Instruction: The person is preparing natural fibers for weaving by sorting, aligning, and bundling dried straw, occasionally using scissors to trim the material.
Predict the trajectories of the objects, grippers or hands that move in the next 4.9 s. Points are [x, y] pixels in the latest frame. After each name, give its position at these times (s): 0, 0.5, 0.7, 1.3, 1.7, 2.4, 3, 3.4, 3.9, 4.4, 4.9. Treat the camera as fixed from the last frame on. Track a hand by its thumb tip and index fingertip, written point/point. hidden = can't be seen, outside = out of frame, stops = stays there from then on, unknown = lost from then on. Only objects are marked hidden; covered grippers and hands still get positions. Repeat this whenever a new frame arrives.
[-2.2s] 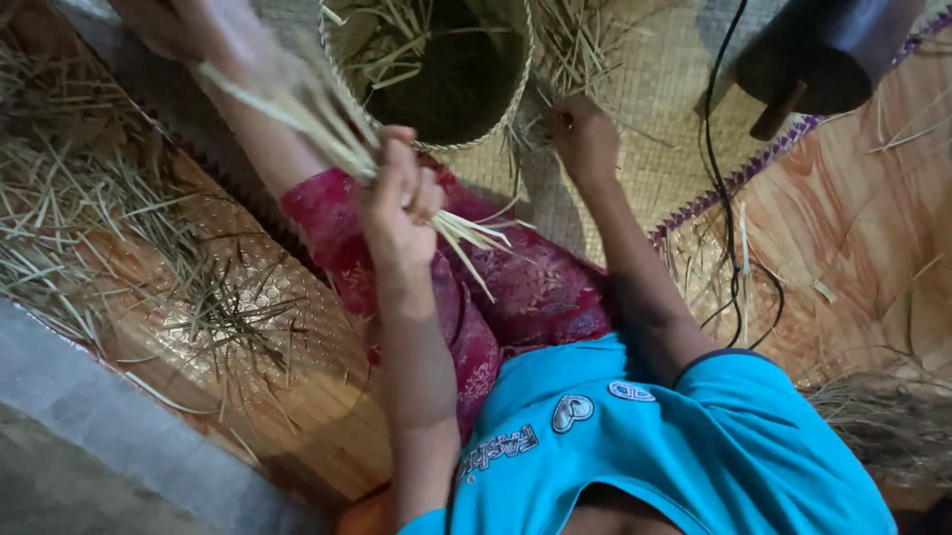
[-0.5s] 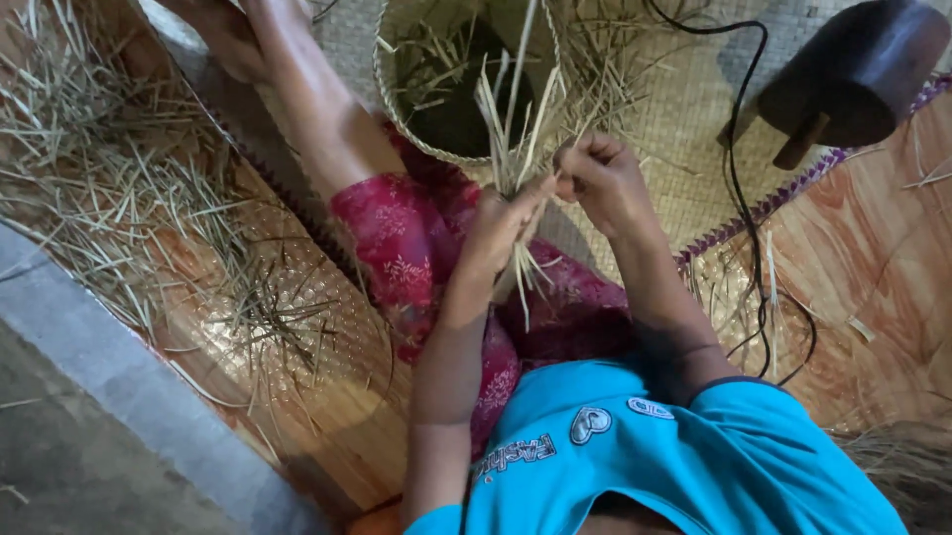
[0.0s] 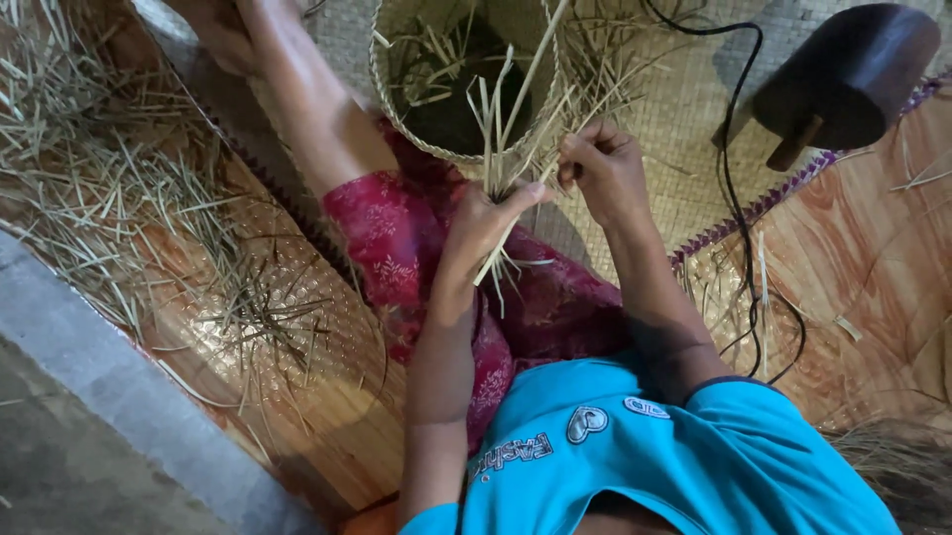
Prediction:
bundle of dried straw: [495, 190] [480, 182] [476, 179] [497, 183] [426, 176] [500, 175] [416, 172] [394, 176] [390, 173] [381, 177] [377, 179]
long thin straw strand: [565, 152] [558, 140] [553, 125] [547, 135] hidden hidden hidden hidden hidden hidden hidden
short pale straw piece: hidden hidden hidden hidden hidden [550, 148] [542, 103] [513, 57] hidden hidden hidden
left hand: [547, 193]/[540, 202] [525, 193]/[521, 164] [521, 188]/[525, 177] [530, 195]/[528, 158] [432, 155]/[459, 180] [560, 175]/[547, 162] [453, 149]/[450, 125] [412, 156]/[421, 142] [400, 156]/[414, 136] [387, 155]/[399, 136] [389, 154]/[402, 139]
right hand: [568, 140]/[578, 147] [561, 140]/[564, 131] [533, 155]/[533, 160] [573, 98]/[573, 102] [552, 157]/[553, 147] [565, 199]/[576, 193] [543, 158]/[560, 148] [542, 84]/[543, 55] [535, 161]/[541, 138] [553, 159]/[560, 156] [560, 217]/[546, 211]

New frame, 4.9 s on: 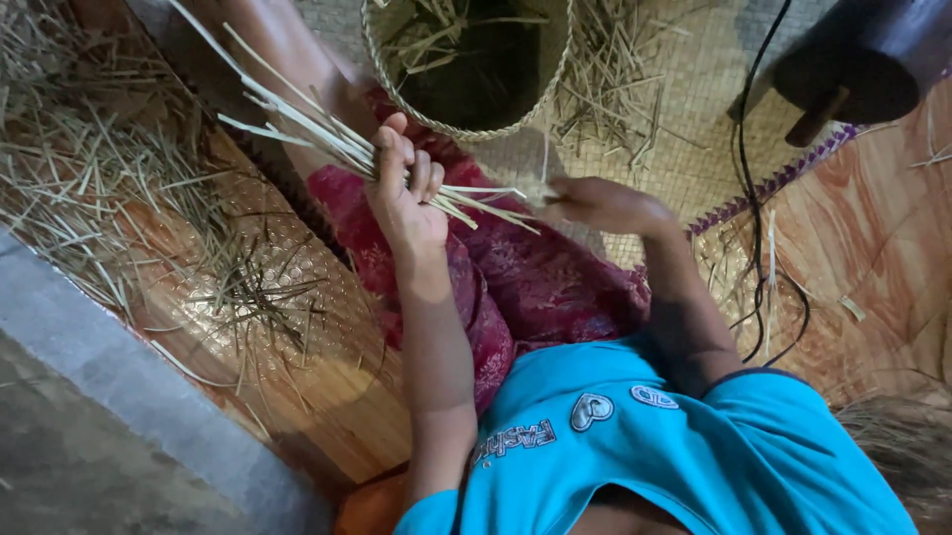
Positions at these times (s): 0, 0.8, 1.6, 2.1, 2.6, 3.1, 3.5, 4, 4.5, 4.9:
bundle of dried straw: [372, 160] [391, 166] [456, 158] [449, 167] [406, 166] [376, 159] [376, 157] [406, 147] [432, 146] [421, 153]
thin straw strand: hidden hidden [582, 108] [522, 176] [514, 163] [510, 173] hidden hidden hidden hidden
left hand: [385, 134]/[398, 117] [411, 138]/[420, 126] [506, 146]/[509, 140] [505, 163]/[499, 149] [434, 135]/[435, 133] [372, 135]/[390, 140] [374, 136]/[388, 132] [404, 134]/[428, 125] [460, 138]/[471, 128] [441, 133]/[450, 126]
right hand: [563, 202]/[548, 195] outside [576, 148]/[584, 157] [545, 195]/[550, 192] [559, 168]/[562, 173] [500, 188]/[494, 175] [579, 112]/[574, 114] [571, 87]/[590, 78] [598, 92]/[580, 107] [582, 57]/[587, 34]

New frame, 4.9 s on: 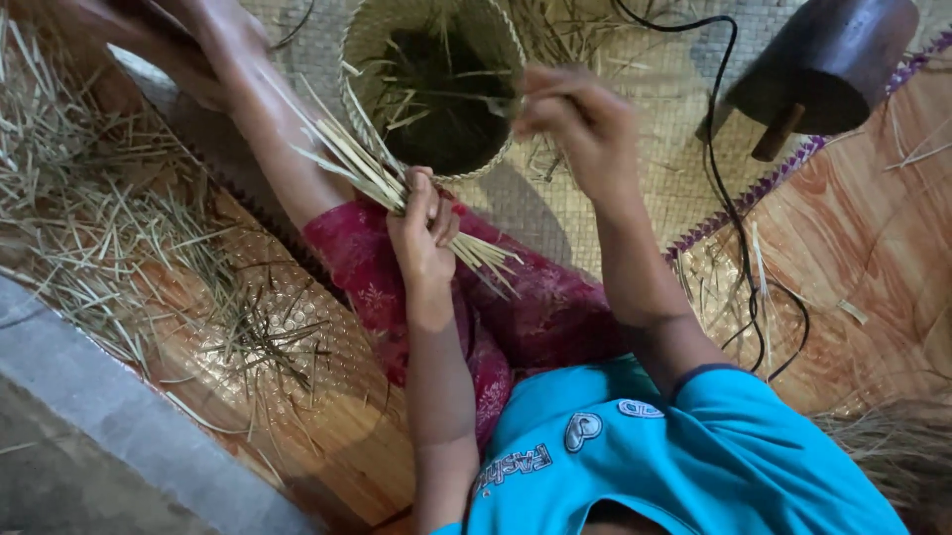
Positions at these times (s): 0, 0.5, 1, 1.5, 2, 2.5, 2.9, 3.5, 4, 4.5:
bundle of dried straw: [402, 199] [407, 196] [422, 200] [467, 203] [360, 220] [429, 188] [447, 182] [421, 188] [424, 186] [429, 187]
left hand: [418, 179]/[426, 170] [423, 180]/[432, 173] [458, 192]/[460, 180] [525, 188]/[514, 179] [384, 183]/[369, 175] [452, 171]/[460, 164] [464, 170]/[476, 165] [445, 173]/[457, 169] stops
right hand: [535, 98]/[537, 76] [635, 128]/[633, 119] [590, 143]/[601, 150] [535, 230]/[542, 217] [552, 207]/[552, 202] [585, 136]/[596, 129] [596, 134]/[600, 132] [527, 113]/[532, 91] [643, 126]/[651, 117] [616, 142]/[639, 127]

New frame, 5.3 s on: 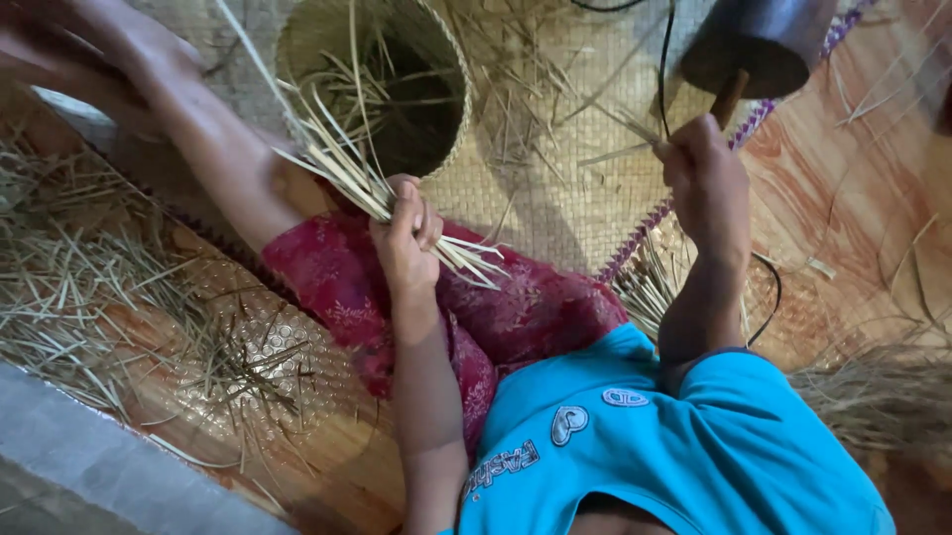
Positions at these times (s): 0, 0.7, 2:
bundle of dried straw: [381, 202] [357, 221] [318, 231]
few flat straw strips: [625, 134] [493, 89] [389, 72]
left hand: [406, 186]/[414, 179] [368, 196]/[375, 188] [321, 205]/[329, 196]
right hand: [654, 150]/[671, 149] [521, 109]/[526, 116] [464, 96]/[466, 89]

